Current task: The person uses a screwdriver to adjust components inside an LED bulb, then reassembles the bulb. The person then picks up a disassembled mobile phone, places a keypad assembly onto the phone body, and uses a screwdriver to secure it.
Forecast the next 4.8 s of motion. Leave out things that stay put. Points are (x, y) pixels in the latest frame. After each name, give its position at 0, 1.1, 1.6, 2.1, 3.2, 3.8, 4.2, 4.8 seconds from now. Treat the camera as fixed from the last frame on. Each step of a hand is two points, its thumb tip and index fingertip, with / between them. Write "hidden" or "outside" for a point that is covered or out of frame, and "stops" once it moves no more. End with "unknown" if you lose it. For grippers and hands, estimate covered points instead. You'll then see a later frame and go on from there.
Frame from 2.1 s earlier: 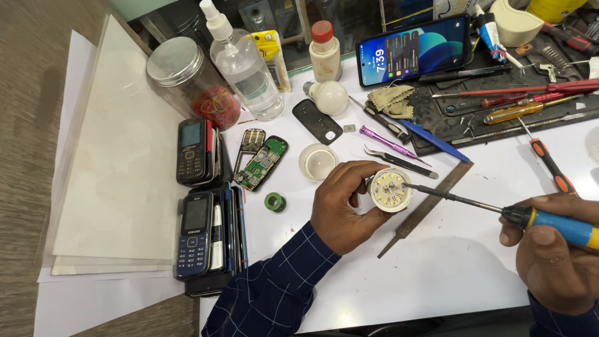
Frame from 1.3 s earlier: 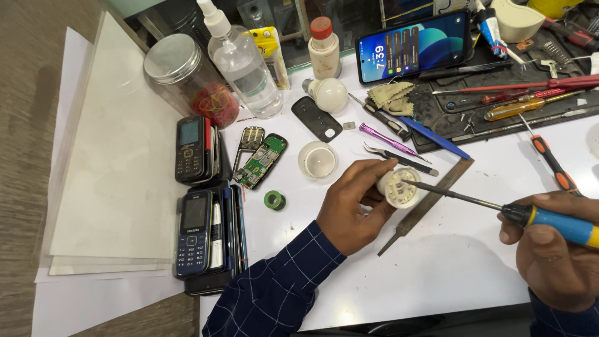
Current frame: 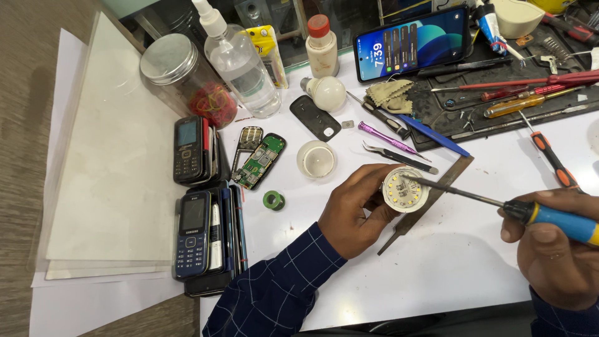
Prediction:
blue and yellow soldering iron: (530, 213) (528, 214) (532, 215) (530, 216) (530, 226) (527, 226) (529, 227) (533, 223)
right hand: (543, 220)/(542, 194) (540, 220)/(538, 197) (546, 219)/(541, 198) (545, 221)/(542, 200) (544, 228)/(540, 203) stops

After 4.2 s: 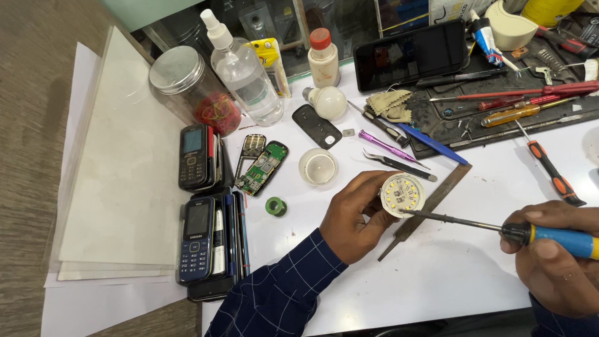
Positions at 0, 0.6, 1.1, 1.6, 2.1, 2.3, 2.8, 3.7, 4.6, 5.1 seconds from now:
LED bulb body with metal base: (402, 195) (403, 194) (403, 194) (400, 194) (400, 195) (397, 193) (402, 194) (399, 196) (379, 199) (429, 249)
blue and yellow soldering iron: (529, 234) (533, 230) (534, 227) (529, 226) (526, 222) (522, 223) (530, 219) (521, 220) (564, 199) outside
left hand: (399, 213)/(401, 177) (401, 214)/(401, 177) (401, 213)/(401, 177) (395, 213)/(398, 176) (396, 214)/(398, 177) (390, 211)/(395, 176) (392, 211)/(399, 177) (392, 214)/(396, 175) (374, 214)/(367, 186) (412, 263)/(407, 228)
right hand: (543, 238)/(539, 213) (544, 237)/(539, 212) (550, 232)/(542, 212) (549, 231)/(538, 217) (544, 226)/(534, 213) (541, 227)/(532, 215) (548, 224)/(537, 211) (544, 223)/(530, 215) (592, 209)/(564, 202) outside

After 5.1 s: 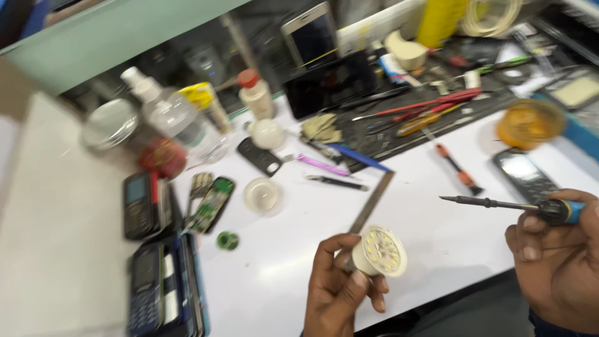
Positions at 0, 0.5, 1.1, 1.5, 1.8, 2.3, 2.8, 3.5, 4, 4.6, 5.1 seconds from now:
LED bulb body with metal base: (378, 253) (340, 239) (298, 272) (347, 268) (348, 274) (350, 276) (352, 277) (352, 278) (354, 279) stops
blue and yellow soldering iron: (560, 212) (598, 251) (570, 272) (478, 242) (481, 251) (481, 245) (488, 232) (476, 251) (494, 256) (472, 294) (469, 302)
flat metal file: (371, 204) (371, 204) (360, 217) (363, 220) (369, 226) (371, 227) (376, 230) stops
left hand: (365, 269)/(358, 237) (344, 267)/(341, 225) (330, 259)/(316, 261) (347, 267)/(339, 257) (349, 276)/(340, 264) (354, 272)/(341, 265) (357, 273)/(344, 267) stops
right hand: (591, 213)/(557, 219) outside (590, 270)/(568, 272) (463, 249)/(466, 225) (460, 255)/(466, 236) (464, 245)/(477, 231) (495, 218)/(494, 244) (483, 234)/(487, 252) (487, 269)/(478, 242) (475, 315)/(453, 299) (476, 323)/(454, 309)

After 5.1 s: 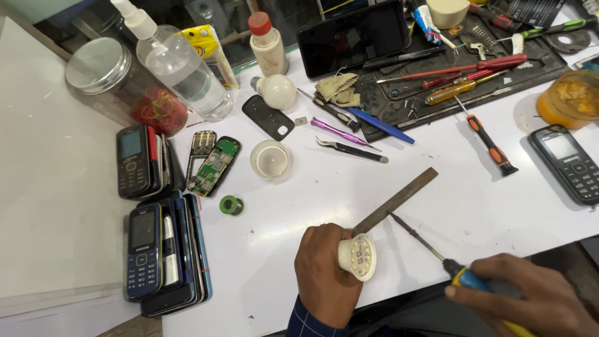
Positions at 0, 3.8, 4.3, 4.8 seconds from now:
LED bulb body with metal base: (358, 256) (319, 196) (360, 188) (364, 167)
flat metal file: (387, 208) (363, 229) stops
left hand: (361, 247)/(351, 243) (327, 210)/(315, 177) (359, 207)/(349, 172) (313, 194)/(304, 164)

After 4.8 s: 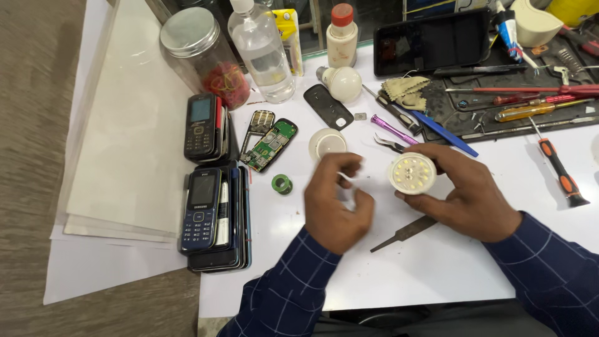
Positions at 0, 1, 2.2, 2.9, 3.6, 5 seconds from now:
LED bulb body with metal base: (413, 173) (407, 175) (413, 178) (394, 195) (388, 190) (393, 200)
translucent bulb dome cover: (328, 144) (345, 146) (368, 171) (361, 181) (353, 182) (361, 190)
left hand: (358, 190)/(355, 158) (366, 172)/(331, 129) (382, 186)/(377, 147) (378, 173)/(373, 173) (368, 166)/(367, 168) (368, 171)/(372, 170)
right hand: (405, 197)/(409, 147) (402, 191)/(413, 167) (405, 203)/(408, 160) (383, 223)/(390, 172) (387, 216)/(395, 176) (380, 224)/(391, 184)

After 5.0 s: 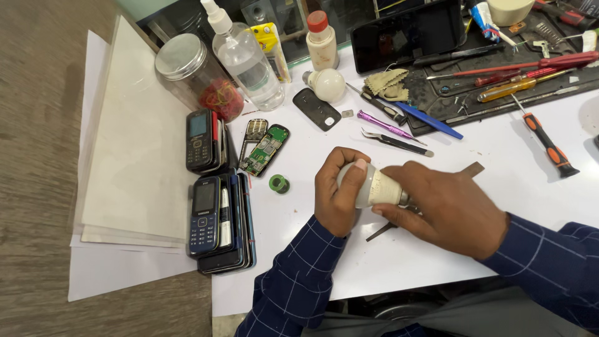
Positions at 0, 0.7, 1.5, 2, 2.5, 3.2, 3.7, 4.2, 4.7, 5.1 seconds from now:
LED bulb body with metal base: (387, 189) (394, 180) (378, 93) (333, 88) (297, 84) stops
translucent bulb dome cover: (354, 183) (362, 169) (349, 88) (296, 56) (291, 65) stops
flat metal file: (468, 172) (468, 172) (468, 172) (468, 172) (468, 172) (468, 172) (422, 199) (466, 153) (462, 154) (484, 146)
open phone body with green circuit board: (266, 150) (266, 150) (266, 150) (266, 150) (266, 150) (279, 139) (277, 137) (396, 196) (386, 203) (387, 199)
left hand: (359, 165)/(366, 164) (374, 162)/(368, 149) (351, 163)/(344, 164) (349, 157)/(340, 161) (300, 145)/(290, 144) (269, 150)/(259, 134) (266, 151)/(252, 118) (374, 205)/(382, 163) (365, 233)/(363, 177) (368, 225)/(362, 168)
right hand: (377, 214)/(385, 175) (385, 201)/(386, 160) (380, 114)/(384, 83) (308, 78)/(308, 72) (309, 116)/(315, 83) (427, 201)/(427, 170) (440, 201)/(425, 183) (448, 155)/(448, 137) (423, 165)/(416, 144) (404, 223)/(385, 185)

